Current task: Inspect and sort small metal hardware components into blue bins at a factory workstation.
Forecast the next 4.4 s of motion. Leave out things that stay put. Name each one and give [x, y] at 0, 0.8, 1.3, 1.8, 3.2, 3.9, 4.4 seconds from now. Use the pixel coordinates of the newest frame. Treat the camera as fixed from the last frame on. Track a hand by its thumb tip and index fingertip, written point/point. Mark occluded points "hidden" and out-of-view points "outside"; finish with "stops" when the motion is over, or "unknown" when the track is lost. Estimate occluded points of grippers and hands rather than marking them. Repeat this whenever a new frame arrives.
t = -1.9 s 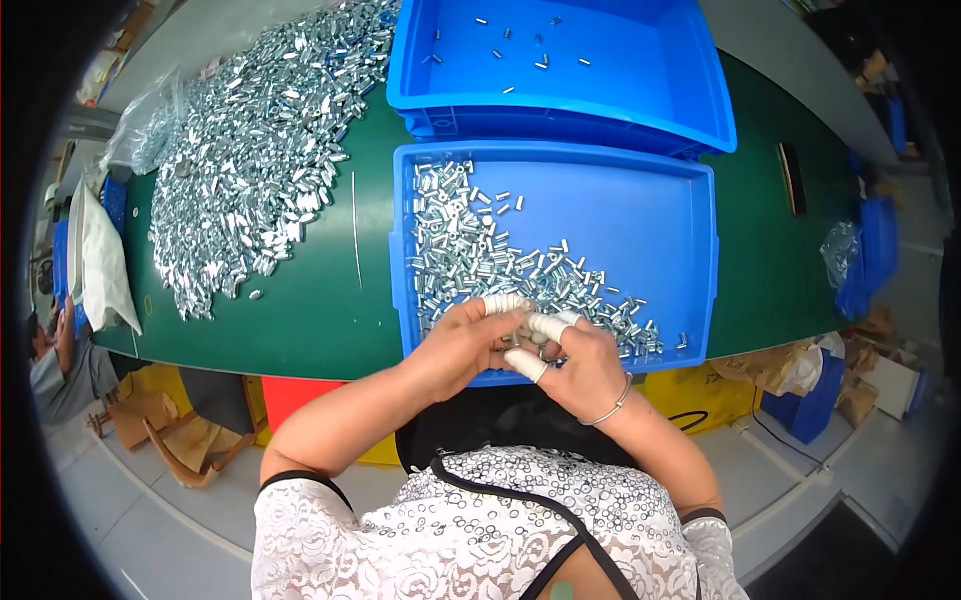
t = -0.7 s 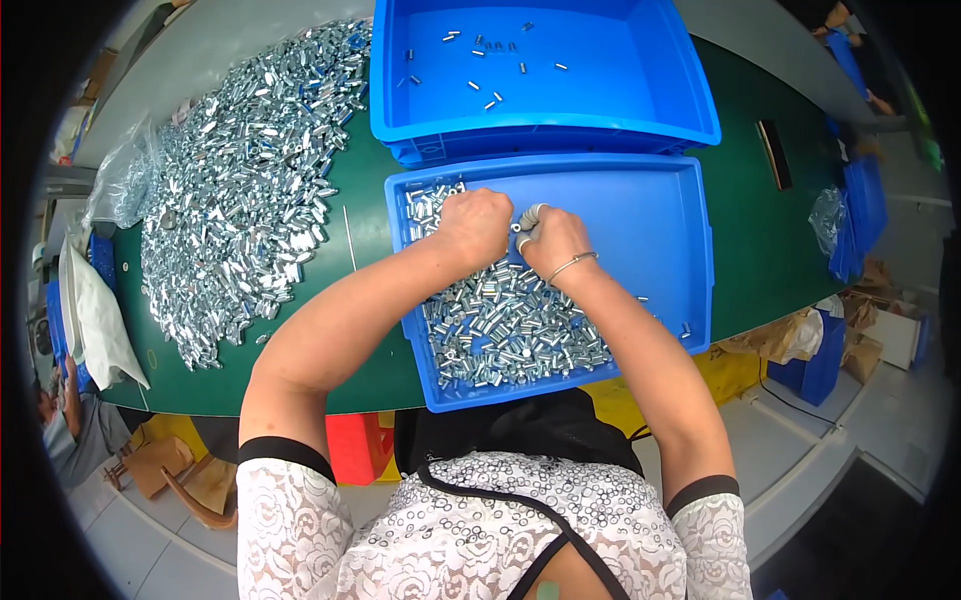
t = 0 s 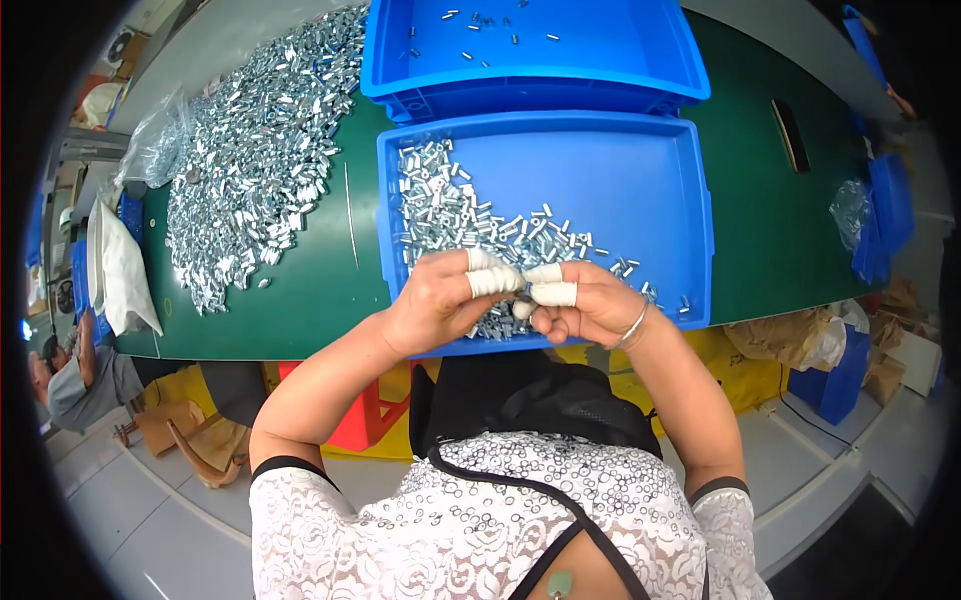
bunch of small silver metal sleeves: [524, 291] [524, 323] [501, 337] [471, 306] hidden hidden hidden
left hand: [499, 292]/[514, 283] [515, 338]/[528, 310] [494, 351]/[502, 328] [463, 299]/[487, 292] [564, 210]/[557, 201] [518, 215]/[512, 209] [538, 207]/[528, 203]
right hand: [537, 293]/[520, 294] [534, 334]/[531, 318] [510, 349]/[512, 332] [477, 319]/[485, 302] [614, 231]/[613, 220] [563, 220]/[562, 212] [584, 212]/[576, 210]

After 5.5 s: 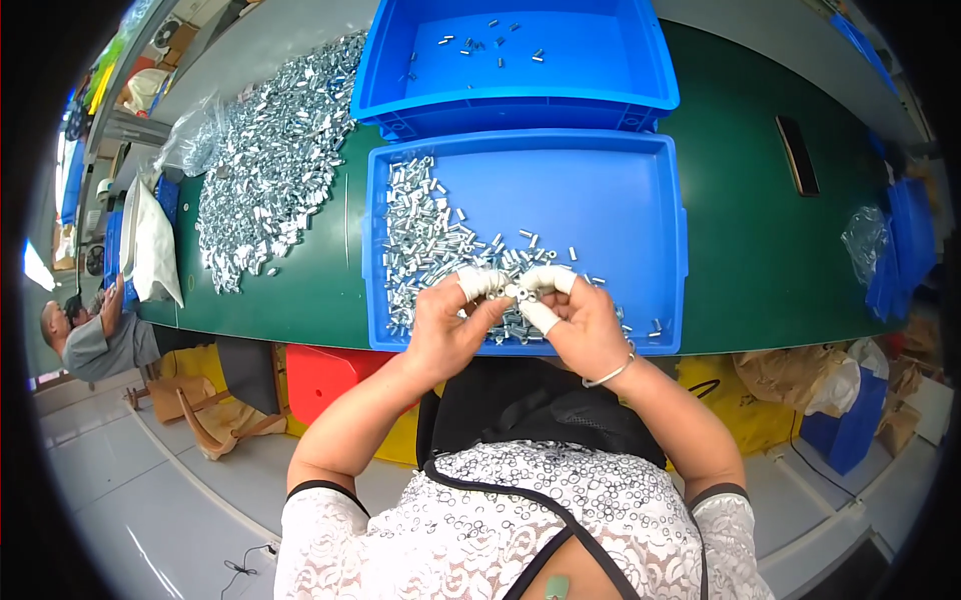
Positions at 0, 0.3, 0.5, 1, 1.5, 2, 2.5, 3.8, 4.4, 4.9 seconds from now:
bunch of small silver metal sleeves: [515, 292] [504, 308] [460, 305] [418, 298] [430, 305] [470, 321] hidden hidden hidden hidden
left hand: [502, 299]/[502, 293] [493, 309]/[496, 300] [454, 309]/[460, 295] [414, 309]/[424, 298] [424, 289]/[428, 308] [472, 298]/[486, 310] [500, 45]/[499, 37] [560, 228]/[547, 217] [557, 260]/[553, 248] [585, 351]/[586, 337]
right hand: [525, 311]/[521, 292] [517, 320]/[516, 297] [477, 316]/[473, 296] [431, 313]/[430, 297] [438, 314]/[439, 302] [482, 328]/[483, 312] [634, 339]/[633, 322] [594, 264]/[595, 257] [618, 269]/[617, 258] [605, 358]/[608, 337]

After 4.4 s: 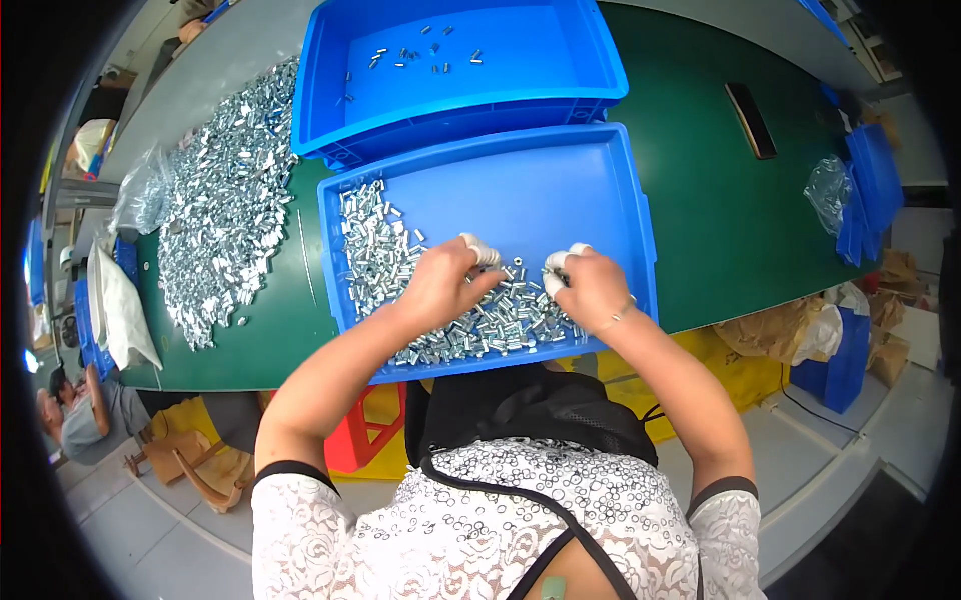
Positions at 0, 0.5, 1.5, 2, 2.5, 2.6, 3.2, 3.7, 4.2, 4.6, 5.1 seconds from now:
bunch of small silver metal sleeves: hidden [534, 368] [403, 351] [408, 337] hidden hidden hidden hidden hidden hidden hidden
left hand: [492, 282]/[487, 270] [527, 375]/[525, 362] [403, 341]/[412, 349] [402, 299]/[417, 306] [396, 85]/[397, 60] [449, 149]/[452, 128] [472, 272]/[467, 256] [502, 268]/[484, 264] [496, 255]/[479, 247] [496, 255]/[483, 252] [503, 279]/[500, 284]
right hand: [558, 279]/[555, 267] [548, 379]/[547, 360] [412, 351]/[411, 360] [423, 353]/[428, 341] [571, 317]/[571, 306] [581, 318]/[581, 307] [513, 280]/[517, 277] [517, 273]/[526, 274] unknown

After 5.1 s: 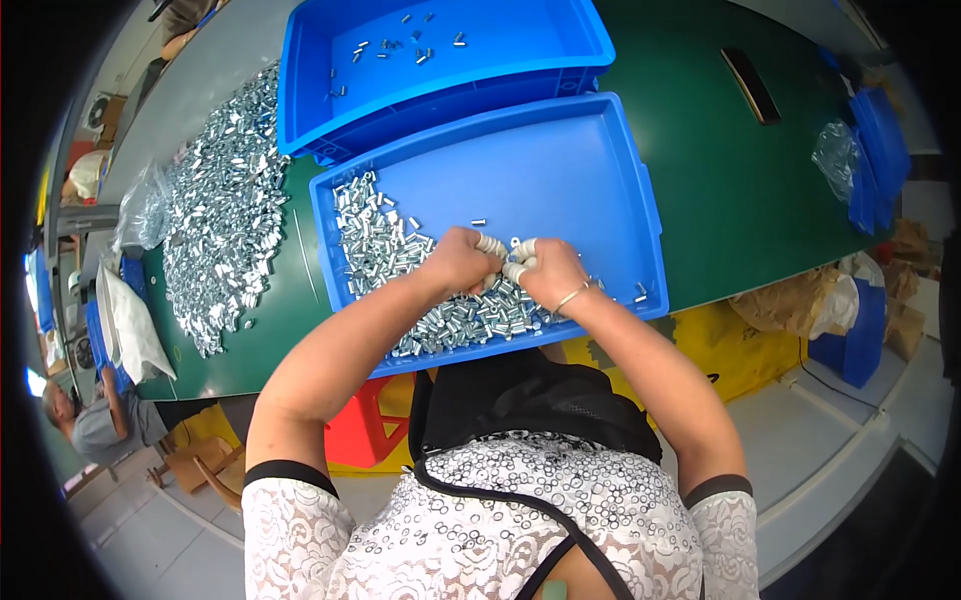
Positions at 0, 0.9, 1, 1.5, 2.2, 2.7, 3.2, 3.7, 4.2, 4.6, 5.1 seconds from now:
bunch of small silver metal sleeves: [506, 262] [465, 360] [450, 355] [421, 333] [383, 241] hidden hidden hidden hidden hidden hidden
bunch of small silver metal sleeves: hidden hidden hidden hidden hidden hidden [475, 274] [384, 296] [420, 246] hidden hidden
left hand: [501, 265]/[499, 270] [462, 375]/[462, 360] [445, 366]/[446, 352] [409, 322]/[417, 332] [385, 220]/[405, 222] [454, 223]/[455, 210] [464, 284]/[462, 273] [366, 302]/[374, 290] [366, 247]/[374, 234] [404, 219]/[419, 211] [410, 212]/[411, 206]
right hand: [508, 272]/[517, 264] [476, 373]/[471, 360] [458, 365]/[455, 356] [427, 322]/[426, 336] [467, 290]/[473, 280] [507, 257]/[506, 238] [486, 288]/[485, 274] [392, 310]/[392, 293] [425, 228]/[419, 227] [438, 195]/[442, 180] [468, 246]/[457, 238]

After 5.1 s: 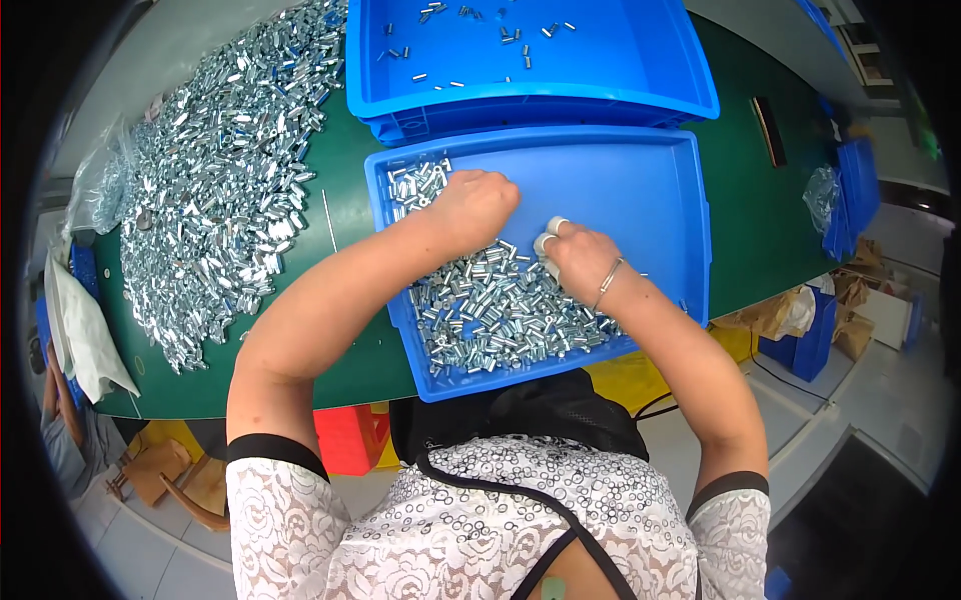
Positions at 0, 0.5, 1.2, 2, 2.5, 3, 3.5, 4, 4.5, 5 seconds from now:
bunch of small silver metal sleeves: hidden [538, 340] [552, 391] [514, 380] [491, 370] [497, 343] hidden hidden hidden hidden
left hand: [495, 216]/[496, 209] [536, 353]/[535, 340] [547, 397]/[548, 388] [509, 387]/[516, 376] [501, 359]/[494, 376] [505, 323]/[508, 342] [582, 148]/[590, 137] [572, 168]/[583, 147] [533, 287]/[576, 304] [581, 323]/[624, 354]
right hand: [556, 261]/[543, 250] [564, 335]/[564, 318] [565, 383]/[552, 396] [520, 374]/[506, 389] [506, 365]/[491, 382] [514, 337]/[499, 362] [640, 274]/[615, 291] [654, 302]/[644, 298] [603, 307]/[597, 291] [591, 378]/[581, 340]

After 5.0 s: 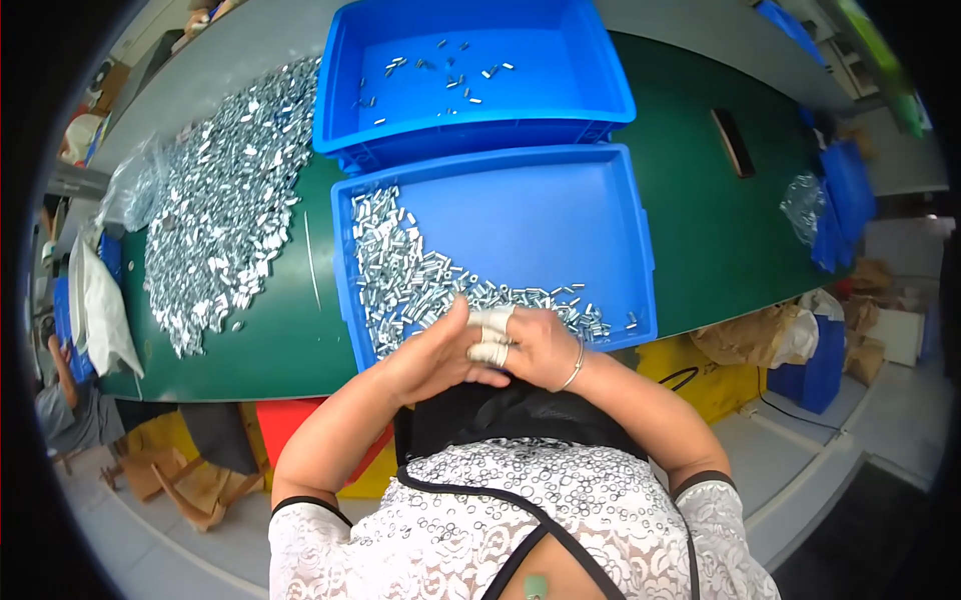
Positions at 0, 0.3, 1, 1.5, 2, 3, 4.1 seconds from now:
white rubber finger cot: hidden hidden hidden [137, 326] [137, 326] [131, 314] [160, 411]
left hand: [452, 288]/[517, 332] [468, 308]/[518, 348] [526, 291]/[543, 288] [539, 375]/[570, 386] [311, 401]/[325, 391] [129, 320]/[133, 320] [149, 416]/[153, 413]
right hand: [483, 351]/[474, 316] [483, 361]/[469, 329] [628, 273]/[604, 272] [642, 306]/[621, 323] [363, 412]/[351, 401] [217, 394]/[218, 394] [152, 412]/[156, 409]

